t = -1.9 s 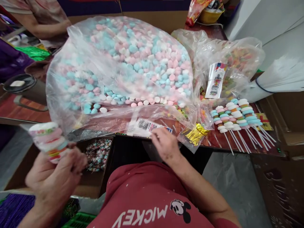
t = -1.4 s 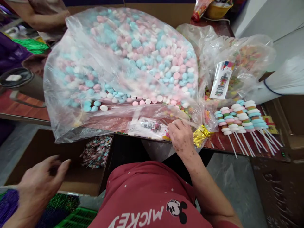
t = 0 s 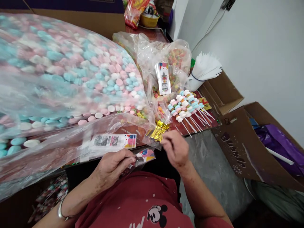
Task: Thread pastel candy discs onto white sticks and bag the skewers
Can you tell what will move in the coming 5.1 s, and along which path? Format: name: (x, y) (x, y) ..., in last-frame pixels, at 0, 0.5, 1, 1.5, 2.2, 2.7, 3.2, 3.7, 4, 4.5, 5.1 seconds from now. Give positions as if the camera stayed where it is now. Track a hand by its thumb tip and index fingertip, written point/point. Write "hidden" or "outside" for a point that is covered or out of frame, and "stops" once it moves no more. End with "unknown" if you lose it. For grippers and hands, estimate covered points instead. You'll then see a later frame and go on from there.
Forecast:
printed clear candy sleeve: (135, 161) (125, 159) (104, 169) (105, 172) (107, 168) (109, 166) (109, 165) (110, 166) (111, 170) (109, 173) (110, 180)
pastel candy skewer: hidden hidden (151, 137) (145, 146) (145, 145) (148, 141) (150, 141) (147, 144) (143, 148) (139, 153) (133, 161)
left hand: (133, 157)/(134, 163) (129, 152)/(129, 156) (119, 155)/(117, 159) (120, 161)/(117, 165) (117, 158)/(113, 163) (116, 157)/(113, 164) (115, 157)/(115, 165) (118, 157)/(116, 165) (121, 160)/(119, 167) (118, 165)/(118, 169) (127, 178)/(125, 178)
right hand: (164, 139)/(161, 138) (195, 121)/(192, 122) (176, 136)/(170, 134) (170, 138)/(164, 139) (170, 135)/(166, 137) (172, 131)/(168, 133) (175, 130)/(172, 136) (170, 132)/(168, 136) (166, 135)/(163, 138) (161, 139)/(159, 142) (154, 143)/(154, 146)

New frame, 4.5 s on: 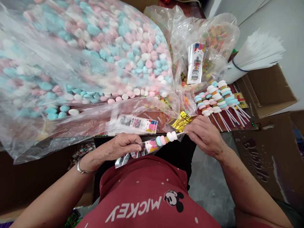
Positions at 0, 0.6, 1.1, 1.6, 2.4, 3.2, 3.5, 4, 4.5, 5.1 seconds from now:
printed clear candy sleeve: (135, 153) (138, 158) (139, 153) (140, 152) (143, 159) (146, 157) (139, 166) (139, 155) (141, 152) (142, 155)
pastel candy skewer: (161, 141) (155, 146) (150, 148) (148, 149) (152, 149) (151, 154) (150, 160) (151, 151) (150, 148) (152, 154)
left hand: (141, 147)/(139, 151) (148, 160)/(146, 160) (150, 158)/(150, 149) (149, 157)/(151, 141) (159, 171)/(156, 151) (162, 170)/(163, 139) (140, 180)/(143, 166) (147, 160)/(144, 157) (147, 157)/(145, 151) (156, 161)/(157, 153)
right hand: (187, 131)/(184, 134) (180, 134)/(178, 137) (170, 135)/(172, 140) (170, 138)/(174, 146) (169, 132)/(174, 137) (170, 139)/(175, 145) (171, 144)/(174, 151) (174, 141)/(177, 148) (172, 140)/(175, 147) (163, 149)/(170, 157)

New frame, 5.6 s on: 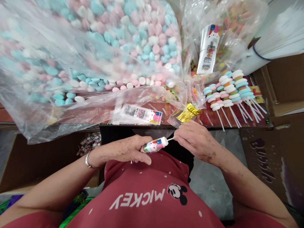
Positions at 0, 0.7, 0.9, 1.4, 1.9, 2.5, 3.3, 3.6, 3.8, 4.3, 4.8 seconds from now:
printed clear candy sleeve: (148, 148) (142, 150) (142, 148) (146, 139) (150, 137) (138, 147) (154, 142) (147, 124) (145, 125) (158, 129) (152, 126)
pastel candy skewer: (152, 146) (147, 145) (147, 145) (147, 138) (151, 135) (139, 147) (155, 141) (149, 123) (147, 123) (160, 127) (153, 124)
left hand: (153, 161)/(148, 153) (161, 152)/(158, 144) (159, 135)/(155, 142) (153, 123)/(151, 131) (153, 126)/(152, 126) (155, 138)/(154, 147) (158, 143)/(157, 145) (150, 125)/(151, 130) (155, 112)/(152, 117) (172, 116)/(166, 119) (163, 109)/(158, 112)
right hand: (174, 137)/(176, 141) (158, 138)/(162, 142) (158, 134)/(162, 138) (156, 132)/(154, 108) (156, 126)/(158, 128) (157, 135)/(151, 136) (160, 141)/(164, 147) (194, 117)/(188, 113) (195, 114)/(193, 116) (199, 107)/(193, 108) (166, 110)/(163, 117)

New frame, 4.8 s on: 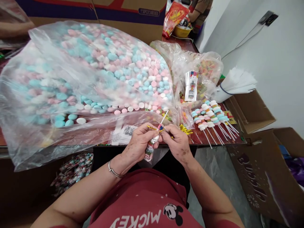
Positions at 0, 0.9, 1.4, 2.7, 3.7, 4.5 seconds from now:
printed clear candy sleeve: (151, 146) (142, 153) (155, 113) hidden hidden hidden
pastel candy skewer: (152, 144) (143, 152) (155, 113) hidden hidden hidden
printed clear candy sleeve: (130, 132) (130, 132) (130, 132) (140, 132) (154, 137) (153, 141)
left hand: (161, 132)/(156, 133) (161, 148)/(161, 147) (144, 106)/(155, 112) (65, 171)/(66, 166) (154, 140)/(151, 145) (154, 139)/(156, 143)
right hand: (162, 131)/(160, 138) (157, 146)/(158, 145) (161, 116)/(157, 120) (154, 128)/(153, 132) (163, 137)/(158, 138) (222, 127)/(223, 124)

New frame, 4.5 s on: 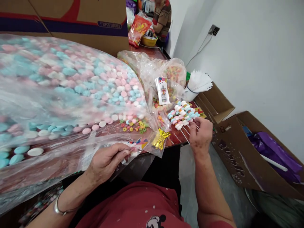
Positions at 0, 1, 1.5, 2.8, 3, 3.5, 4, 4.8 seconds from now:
printed clear candy sleeve: (129, 152) (113, 153) (113, 153) (113, 153) (113, 153) (113, 154) (112, 155) (115, 154)
pastel candy skewer: (186, 114) (148, 131) (147, 132) (146, 139) (148, 135) (147, 137) (147, 141) (145, 145)
left hand: (128, 151)/(131, 154) (116, 148)/(114, 152) (116, 148)/(114, 152) (116, 149)/(113, 155) (117, 149)/(114, 156) (117, 149)/(114, 156) (118, 149)/(114, 156) (120, 152)/(116, 158)
right hand: (191, 123)/(191, 120) (172, 132)/(165, 127) (170, 131)/(162, 127) (170, 134)/(163, 131) (172, 133)/(165, 128) (170, 134)/(166, 131) (171, 137)/(164, 136) (169, 139)/(164, 140)

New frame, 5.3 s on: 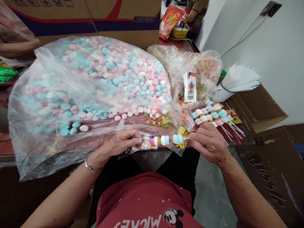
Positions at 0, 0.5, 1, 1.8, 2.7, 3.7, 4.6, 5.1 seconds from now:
printed clear candy sleeve: (138, 145) (135, 147) (134, 165) (137, 176) (142, 171) (142, 162) (145, 158) (147, 158)
pastel candy skewer: (165, 140) (160, 138) (151, 149) (148, 163) (152, 159) (147, 158) (147, 156) (149, 155)
left hand: (143, 140)/(139, 146) (143, 143)/(145, 143) (158, 156)/(158, 152) (156, 173)/(154, 161) (163, 170)/(160, 150) (150, 178)/(147, 165) (155, 163)/(151, 154) (156, 166)/(151, 158)
right hand: (190, 137)/(187, 139) (185, 132)/(184, 138) (175, 136)/(177, 142) (166, 144)/(173, 151) (164, 145)/(169, 151) (162, 141)/(171, 146) (158, 145)/(163, 149) (161, 140)/(168, 145)

